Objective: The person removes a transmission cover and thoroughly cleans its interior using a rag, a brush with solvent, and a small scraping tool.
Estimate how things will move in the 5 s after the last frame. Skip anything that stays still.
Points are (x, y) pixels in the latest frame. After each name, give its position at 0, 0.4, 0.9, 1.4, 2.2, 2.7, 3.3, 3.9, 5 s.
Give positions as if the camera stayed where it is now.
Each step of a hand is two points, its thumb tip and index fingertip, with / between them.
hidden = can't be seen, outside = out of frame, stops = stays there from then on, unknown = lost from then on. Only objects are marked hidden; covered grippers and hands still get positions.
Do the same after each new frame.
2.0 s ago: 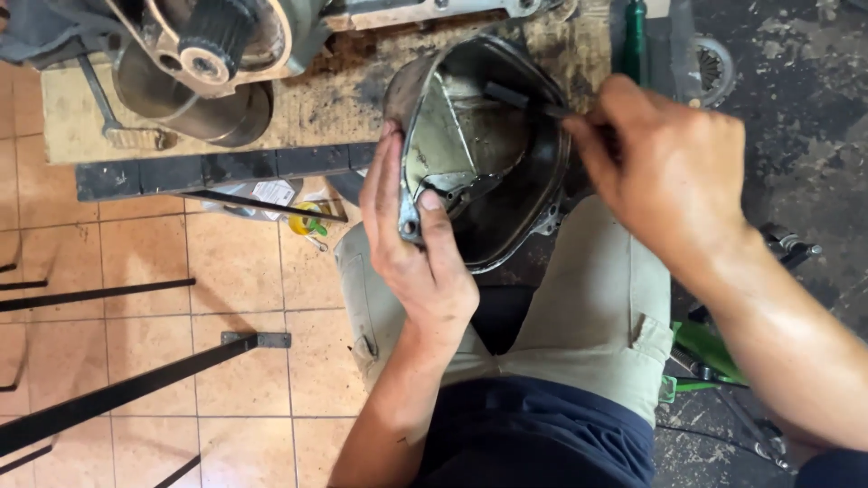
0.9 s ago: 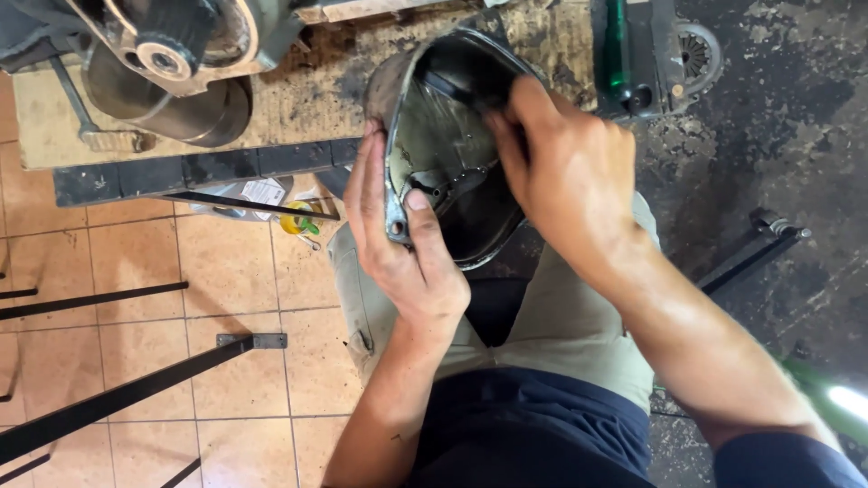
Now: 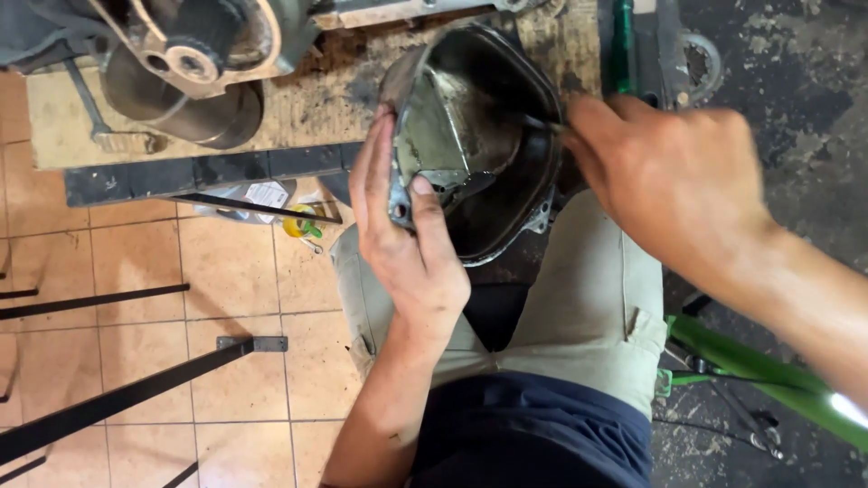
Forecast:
metal transmission cover: (472, 140) (467, 150) (454, 150) (453, 136) (458, 143) (460, 144) (454, 151) (458, 147) (444, 132)
small dark cleaning brush: (549, 126) (537, 105) (526, 140) (506, 206) (510, 179) (510, 190) (514, 198) (508, 191) (583, 142)
left hand: (414, 181)/(382, 129) (412, 178)/(386, 116) (428, 106)/(426, 45) (414, 82)/(414, 38) (421, 92)/(422, 52) (426, 93)/(424, 55) (406, 90)/(398, 96) (416, 86)/(405, 90) (397, 85)/(393, 44)
right hand: (566, 133)/(590, 129) (569, 105)/(591, 98) (553, 167)/(515, 135) (546, 227)/(506, 214) (551, 188)/(536, 177) (536, 195)/(508, 191) (564, 202)/(525, 196) (544, 190)/(514, 188) (612, 154)/(609, 125)

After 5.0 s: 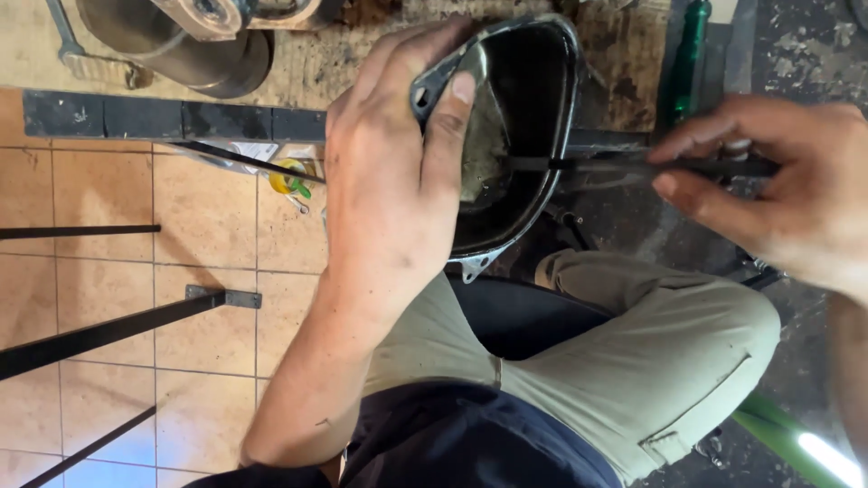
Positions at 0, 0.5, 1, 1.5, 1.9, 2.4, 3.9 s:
metal transmission cover: (499, 138) (473, 126) (487, 123) stops
small dark cleaning brush: (631, 165) (569, 181) (479, 169) (489, 152) (472, 165) (506, 152) (470, 165)
left hand: (460, 77)/(457, 24) (397, 81)/(396, 35) (407, 83)/(408, 39) (406, 85)/(413, 40) (403, 85)/(410, 38) (408, 86)/(413, 39) (405, 80)/(407, 38)
right hand: (660, 184)/(662, 152) (598, 207)/(628, 212) (525, 211)/(499, 177) (543, 170)/(503, 152) (518, 200)/(485, 171) (554, 165)/(513, 142) (517, 203)/(488, 168)

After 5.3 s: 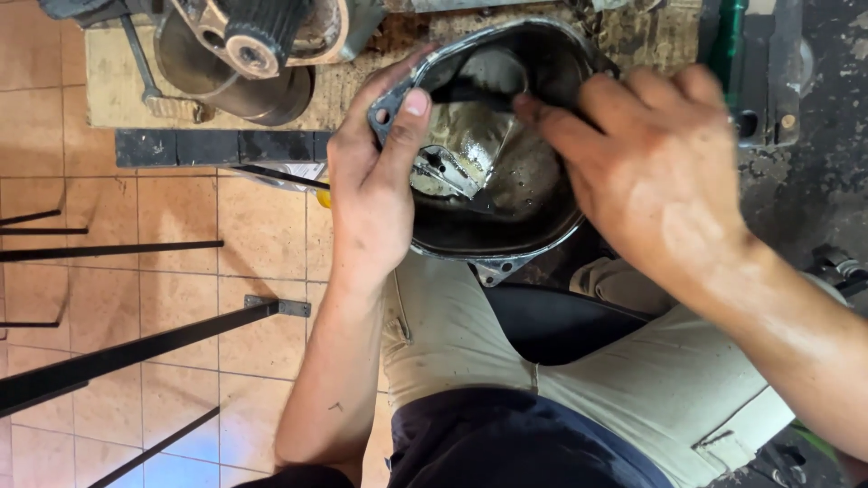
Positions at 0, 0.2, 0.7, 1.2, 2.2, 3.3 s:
metal transmission cover: (491, 142) (492, 142) (492, 144) (497, 136) (515, 148) (526, 155)
small dark cleaning brush: (509, 102) (480, 137) (523, 96) (512, 132) (462, 203) (468, 212)
left hand: (418, 99)/(421, 54) (423, 97)/(426, 53) (415, 98)/(419, 59) (370, 111)/(391, 68) (402, 213)/(379, 144) (414, 237)/(385, 157)
right hand: (534, 117)/(544, 119) (536, 152)/(494, 140) (566, 123)/(548, 108) (552, 187)/(537, 128) (472, 289)/(468, 204) (485, 296)/(479, 214)

